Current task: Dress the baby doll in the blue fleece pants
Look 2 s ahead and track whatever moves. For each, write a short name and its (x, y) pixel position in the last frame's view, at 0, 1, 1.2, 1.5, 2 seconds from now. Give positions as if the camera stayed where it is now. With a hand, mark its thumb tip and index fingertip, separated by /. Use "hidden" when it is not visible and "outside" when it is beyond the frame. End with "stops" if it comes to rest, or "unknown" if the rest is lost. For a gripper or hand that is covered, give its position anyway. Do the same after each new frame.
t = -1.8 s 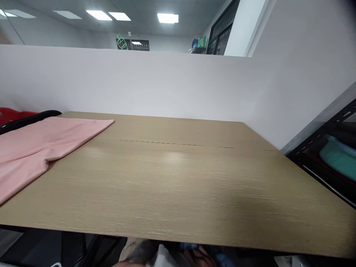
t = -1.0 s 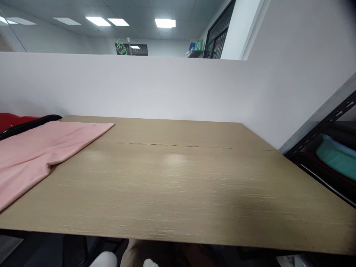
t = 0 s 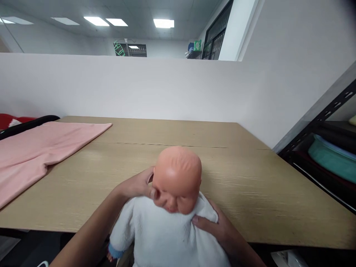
baby doll in white clothes: (167, 241) (170, 179) (170, 173) (170, 167) (171, 157)
right hand: (191, 218)/(185, 195) (190, 162)/(188, 160) (192, 161)/(192, 155) (193, 160)/(193, 152) (193, 160)/(195, 151)

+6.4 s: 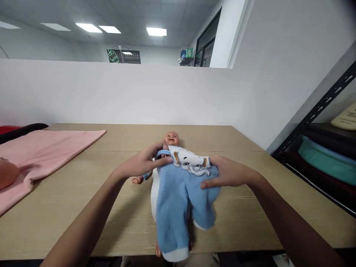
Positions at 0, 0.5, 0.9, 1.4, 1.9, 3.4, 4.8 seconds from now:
baby doll in white clothes: (157, 169) (157, 169) (157, 169) (157, 169) (157, 169) (171, 164) (171, 166)
blue fleece overall pants: (182, 191) (184, 205) (183, 212) (180, 211) (179, 224) (165, 234) (180, 209)
left hand: (173, 160)/(168, 158) (170, 175)/(176, 171) (168, 207)/(177, 195) (157, 204)/(174, 199) (170, 222)/(167, 217) (159, 232)/(153, 199) (150, 181)/(150, 191)
right hand: (199, 187)/(195, 173) (191, 207)/(179, 179) (186, 197)/(173, 181) (184, 194)/(171, 185) unknown

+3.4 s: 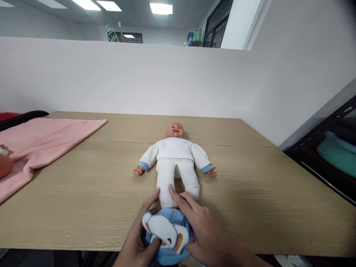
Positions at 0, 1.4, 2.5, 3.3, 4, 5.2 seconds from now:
blue fleece overall pants: (168, 234) (184, 209) (188, 213) (187, 200) (203, 217) (198, 206)
left hand: (162, 231)/(155, 194) (152, 177)/(153, 186) (186, 197)/(195, 192) (188, 194)/(193, 195) (192, 208)/(194, 194) (198, 210)/(198, 200)
right hand: (186, 242)/(169, 188) (191, 187)/(186, 183) (214, 251)/(188, 210) (200, 205)/(193, 188) (210, 224)/(206, 203) (215, 210)/(216, 199)

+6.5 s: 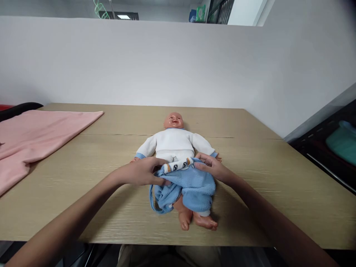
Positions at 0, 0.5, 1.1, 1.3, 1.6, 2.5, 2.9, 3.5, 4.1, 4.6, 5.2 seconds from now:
baby doll in white clothes: (175, 151) (175, 151) (178, 151) (179, 153) (178, 150) (180, 151) (180, 154) (178, 150) (177, 150) (177, 149) (182, 148)
blue fleece overall pants: (186, 182) (184, 177) (179, 164) (181, 167) (179, 164) (181, 165) (181, 170) (179, 163) (179, 165) (177, 163) (185, 162)
left hand: (170, 185)/(164, 178) (160, 180)/(163, 176) (167, 151)/(166, 151) (167, 159)/(166, 156) (166, 140)/(168, 140) (161, 151)/(162, 150) (159, 149)/(162, 151) (162, 141)/(160, 145) (163, 140)/(162, 146) (154, 133)/(155, 141) (161, 141)/(159, 144)
right hand: (193, 163)/(195, 165) (193, 154)/(195, 157) (194, 144)/(195, 147) (191, 145)/(193, 148) (190, 137)/(191, 140) (197, 147)/(194, 144) (201, 150)/(198, 150) (193, 138)/(193, 142) (195, 144)/(194, 146) (201, 139)/(199, 142) (207, 132)/(205, 141)

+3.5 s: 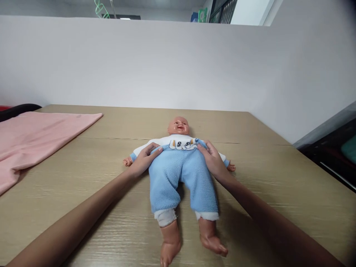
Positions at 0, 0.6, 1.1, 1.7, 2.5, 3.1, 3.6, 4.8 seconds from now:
left hand: (163, 148)/(161, 152) (164, 146)/(163, 152) (155, 139)/(156, 147) (162, 147)/(160, 150) (163, 147)/(161, 149) (164, 150)/(163, 151) (151, 151)/(151, 151) (159, 134)/(160, 138)
right hand: (197, 144)/(197, 148) (199, 151)/(198, 153) (205, 145)/(203, 149) (212, 139)/(210, 148) (162, 132)/(160, 133) (157, 142)/(151, 138) (169, 142)/(161, 139) (169, 135)/(171, 137)

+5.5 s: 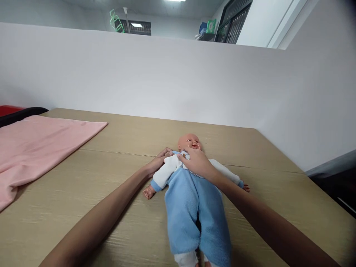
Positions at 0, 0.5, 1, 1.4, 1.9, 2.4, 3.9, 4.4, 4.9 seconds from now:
blue fleece overall pants: (196, 203) (199, 205) (197, 204) (190, 198) (189, 205) (191, 202) (192, 202) (190, 204) (187, 202)
left hand: (174, 154)/(172, 156) (178, 153)/(177, 156) (173, 170)/(173, 161) (172, 155)/(177, 152) (216, 173)/(213, 169) (223, 173)/(222, 171) (206, 160)/(203, 158) (205, 162)/(204, 156) (202, 160)/(201, 158)
right hand: (178, 154)/(181, 155) (181, 156)/(185, 160) (191, 163)/(194, 165) (227, 176)/(229, 173) (236, 189)/(236, 181) (213, 177)/(217, 172) (207, 156)/(207, 160) (206, 159)/(205, 158) (217, 168)/(212, 169)

